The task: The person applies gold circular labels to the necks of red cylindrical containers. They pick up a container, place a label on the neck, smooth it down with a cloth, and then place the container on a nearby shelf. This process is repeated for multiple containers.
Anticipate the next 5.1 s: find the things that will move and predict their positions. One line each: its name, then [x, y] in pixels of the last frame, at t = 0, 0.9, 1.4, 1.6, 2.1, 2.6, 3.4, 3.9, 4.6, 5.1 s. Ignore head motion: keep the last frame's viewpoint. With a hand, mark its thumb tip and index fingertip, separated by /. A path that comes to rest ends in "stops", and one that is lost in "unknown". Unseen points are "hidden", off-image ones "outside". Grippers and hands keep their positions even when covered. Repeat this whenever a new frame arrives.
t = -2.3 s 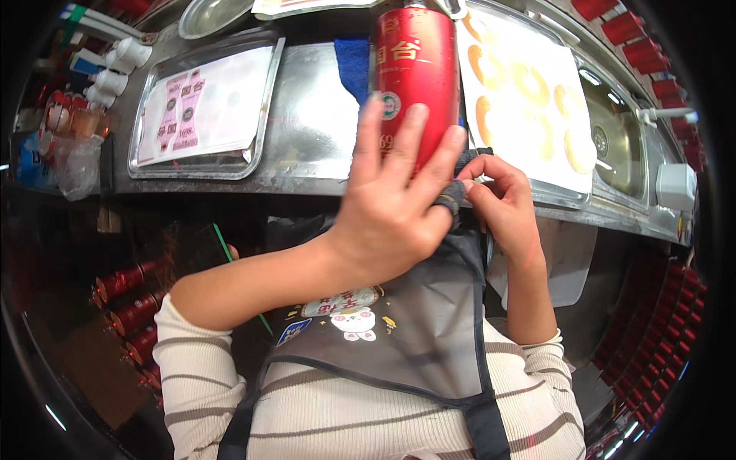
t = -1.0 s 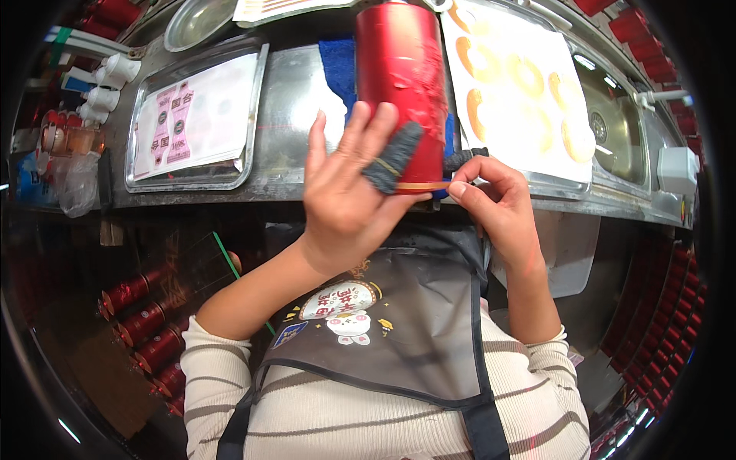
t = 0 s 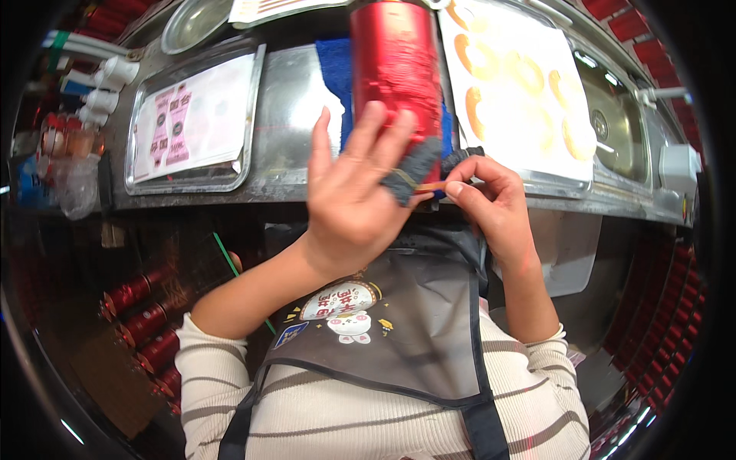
thin gold strip label: [430, 186] [422, 187] [411, 188] [407, 188] [411, 189] [407, 190] [400, 192] [411, 188] [420, 186] [381, 188]
dark blue scraper: hidden [481, 249] [477, 244] [469, 247] [421, 257] [438, 257] hidden hidden hidden [433, 246]
left hand: [415, 188]/[415, 155] [371, 211]/[379, 184] [417, 197]/[425, 175] [396, 192]/[389, 139] [367, 218]/[359, 183] [374, 211]/[384, 183] [362, 216]/[351, 187] [363, 212]/[355, 180] [366, 207]/[367, 176] [385, 204]/[384, 187]
right hand: [449, 184]/[451, 186] [456, 180]/[459, 190] [447, 184]/[450, 187] [444, 181]/[448, 186] [391, 188]/[443, 156] [416, 185]/[441, 161] [374, 196]/[432, 138] [387, 182]/[434, 137] [398, 182]/[429, 140] [435, 177]/[436, 141]

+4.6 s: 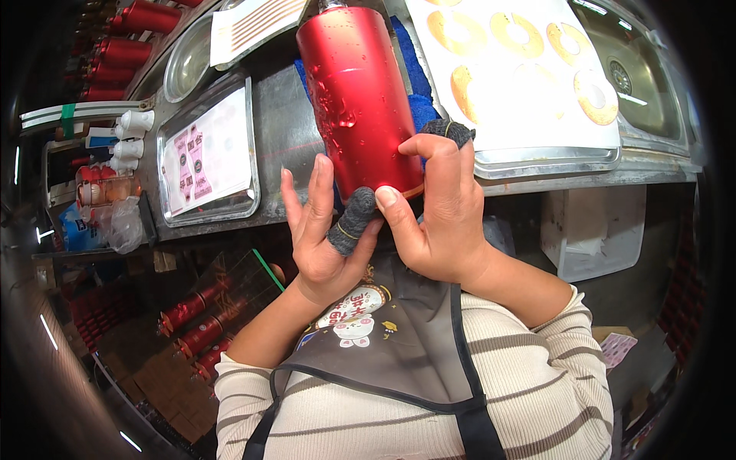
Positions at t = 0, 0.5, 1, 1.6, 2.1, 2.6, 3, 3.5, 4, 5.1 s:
red cylindrical bottle: [360, 103] [358, 100] [355, 101] [371, 100] [374, 97] [377, 102] [377, 102] [377, 102] [382, 130] [261, 405]
thin gold strip label: [408, 193] [365, 203] [387, 192] [390, 196] [391, 191] [394, 196] [396, 200] [396, 200] [410, 234] hidden
dark blue scraper: hidden [431, 252] [447, 239] [463, 226] [450, 249] hidden hidden hidden hidden hidden
left hand: [371, 217]/[361, 189] [381, 214]/[374, 199] [382, 192]/[361, 131] [390, 192]/[334, 137] [398, 184]/[361, 138] [399, 231]/[380, 183] [333, 188]/[333, 110] [254, 39]/[286, 39] [317, 8]/[335, 39] [247, 418]/[251, 423]
right hand: [382, 193]/[404, 144] [424, 180]/[416, 142] [446, 214]/[435, 196] [444, 217]/[439, 199] [436, 230]/[421, 216] [406, 227]/[392, 214] [453, 183]/[463, 150] [415, 229]/[447, 132] [418, 220]/[431, 117] [317, 168]/[266, 124]

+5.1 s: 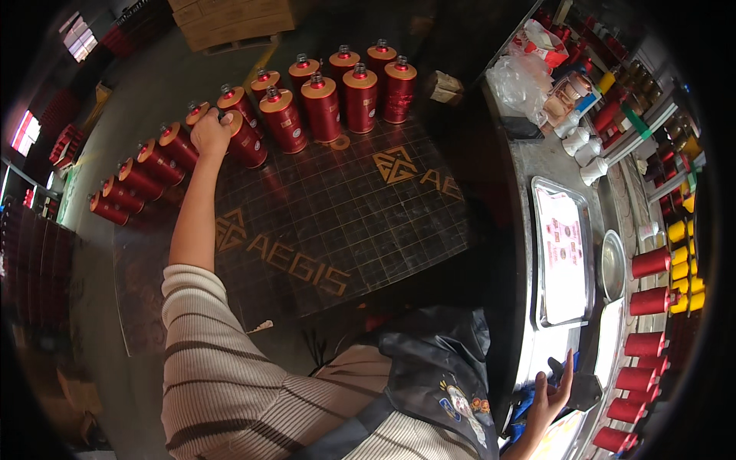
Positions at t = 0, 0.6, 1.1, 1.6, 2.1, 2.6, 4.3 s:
red cylindrical bottle: [651, 262] [651, 262] [656, 310] [653, 306] [606, 360] [613, 373] [613, 373]
left hand: [229, 114]/[218, 116] [297, 78]/[287, 77] [648, 324]/[660, 294] [662, 314]/[668, 286] [591, 373]/[618, 327] [574, 382]/[606, 344] [588, 375]/[608, 338]
right hand: [542, 375]/[572, 352] [541, 393]/[561, 375] [535, 445]/[547, 436] [546, 439]/[553, 432] [551, 436]/[564, 416] [557, 393]/[597, 371] [603, 430]/[605, 419]

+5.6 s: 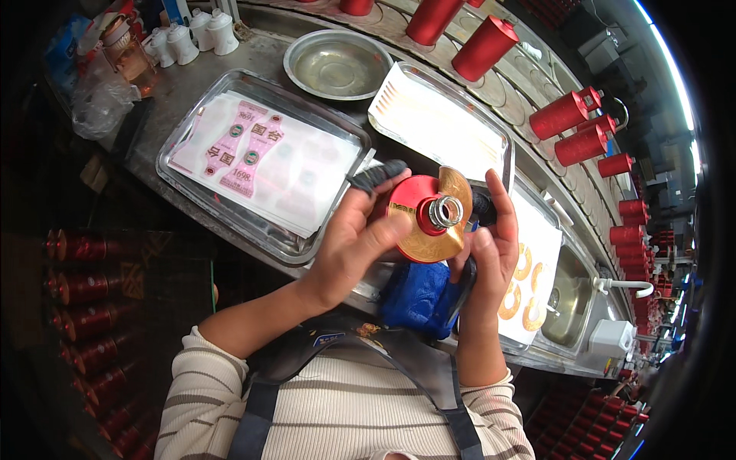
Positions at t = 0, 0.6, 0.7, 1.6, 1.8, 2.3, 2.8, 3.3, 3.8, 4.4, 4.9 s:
red cylindrical bottle: [421, 221] [420, 223] [419, 224] [414, 222] [415, 223] [414, 223] [414, 225] [412, 220] [407, 208] [405, 216] [397, 217]
gold ring label: [435, 239] [431, 247] [430, 248] [422, 248] [422, 248] [421, 248] [425, 246] [420, 237] [407, 223] [408, 226] [404, 230]
dark blue scraper: [462, 287] hidden hidden [452, 292] [452, 294] [450, 299] [449, 290] [448, 282] [446, 275] [454, 269] [448, 287]
left hand: [395, 215]/[396, 171] [412, 243]/[401, 179] [412, 240]/[402, 179] [402, 241]/[391, 178] [406, 248]/[392, 178] [404, 249]/[392, 177] [396, 276]/[393, 212] [392, 259]/[386, 211] [420, 259]/[423, 240] [418, 262]/[406, 172] [398, 270]/[394, 170]
right hand: [464, 231]/[485, 179] [449, 236]/[479, 174] [448, 235]/[478, 174] [448, 233]/[464, 173] [437, 245]/[468, 177] [435, 243]/[468, 172] [434, 243]/[470, 172] [433, 233]/[473, 162] [444, 211]/[462, 157] [443, 205]/[462, 146] [450, 221]/[471, 161]

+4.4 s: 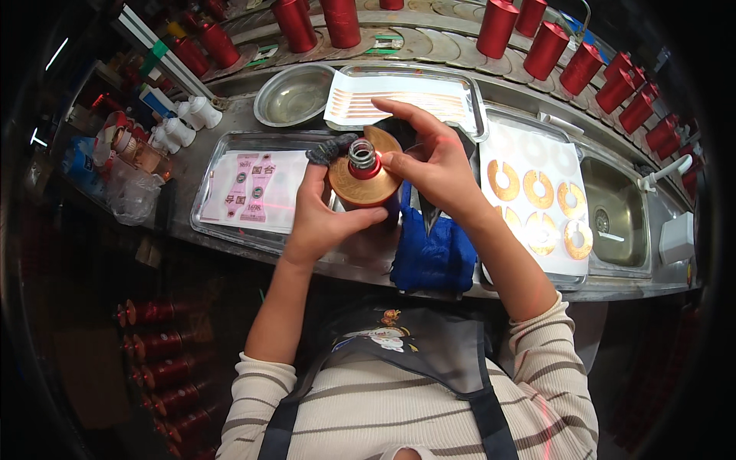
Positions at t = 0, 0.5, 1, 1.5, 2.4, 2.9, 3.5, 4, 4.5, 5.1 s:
red cylindrical bottle: [365, 182] [366, 187] [370, 181] [369, 182] [368, 183] [368, 183] [370, 180] [370, 179] [373, 179] [383, 180]
gold ring label: [366, 187] [366, 193] [377, 195] [378, 198] [377, 203] [377, 201] [381, 194] [383, 193] [385, 192] [388, 189]
dark blue scraper: [427, 209] [423, 226] [425, 235] [424, 235] [426, 242] [426, 241] [440, 191] [434, 162] [447, 146] [402, 200]
left hand: [385, 214]/[353, 148] [382, 231]/[347, 152] [367, 187]/[361, 143] [368, 193]/[360, 146] [366, 196]/[360, 145] [367, 196]/[361, 144] [367, 193]/[364, 148] [368, 192]/[366, 146] [376, 194]/[369, 147] [406, 213]/[365, 150]
right hand: [383, 157]/[378, 105] [395, 167]/[392, 113] [393, 178]/[399, 141] [392, 175]/[387, 154] [386, 193]/[389, 158] [389, 192]/[391, 159] [430, 183]/[442, 153] [422, 159]/[433, 142] [432, 138]/[441, 122] [413, 216]/[392, 191]

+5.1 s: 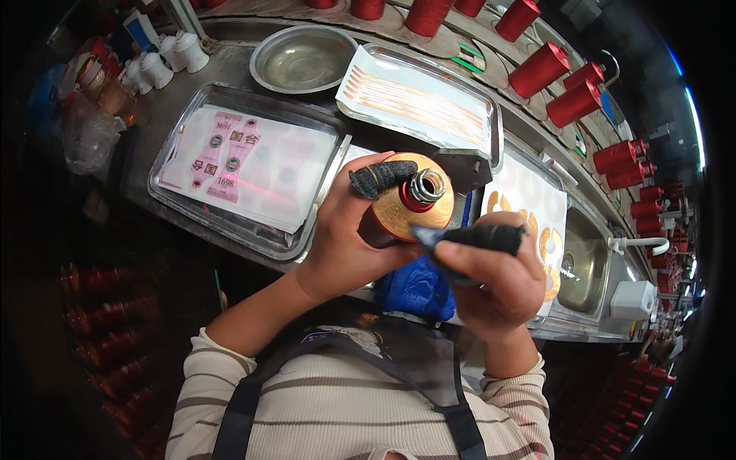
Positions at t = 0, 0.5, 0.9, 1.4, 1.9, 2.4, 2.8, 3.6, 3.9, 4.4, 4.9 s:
red cylindrical bottle: [408, 202] [419, 192] [417, 189] [422, 188] [417, 189] [416, 189] [407, 183] [395, 180] [406, 185] [412, 184] [412, 191]
gold ring label: [412, 215] [416, 205] [420, 204] [417, 198] [414, 200] [416, 201] [405, 193] [392, 199] [406, 204] [416, 203] [414, 208]
dark blue scraper: [443, 247] [454, 230] [462, 228] [453, 225] [457, 226] [457, 222] [426, 230] [459, 205] [481, 157] [481, 161] [482, 208]
left hand: [420, 244]/[400, 163] [443, 226]/[406, 158] [416, 249]/[398, 156] [433, 243]/[391, 153] [426, 245]/[400, 141] [417, 248]/[407, 145] [419, 222]/[387, 150] [419, 223]/[371, 148] [400, 240]/[389, 148] [413, 245]/[426, 215] [421, 237]/[401, 154]
right hand: [443, 262]/[443, 241] [453, 243]/[449, 215] [445, 236]/[463, 217] [443, 234]/[447, 213] [436, 238]/[453, 218] [445, 233]/[452, 212] [428, 243]/[422, 209] [443, 202]/[458, 184] [470, 145]/[479, 143] [472, 145]/[481, 145] [471, 194]/[484, 189]

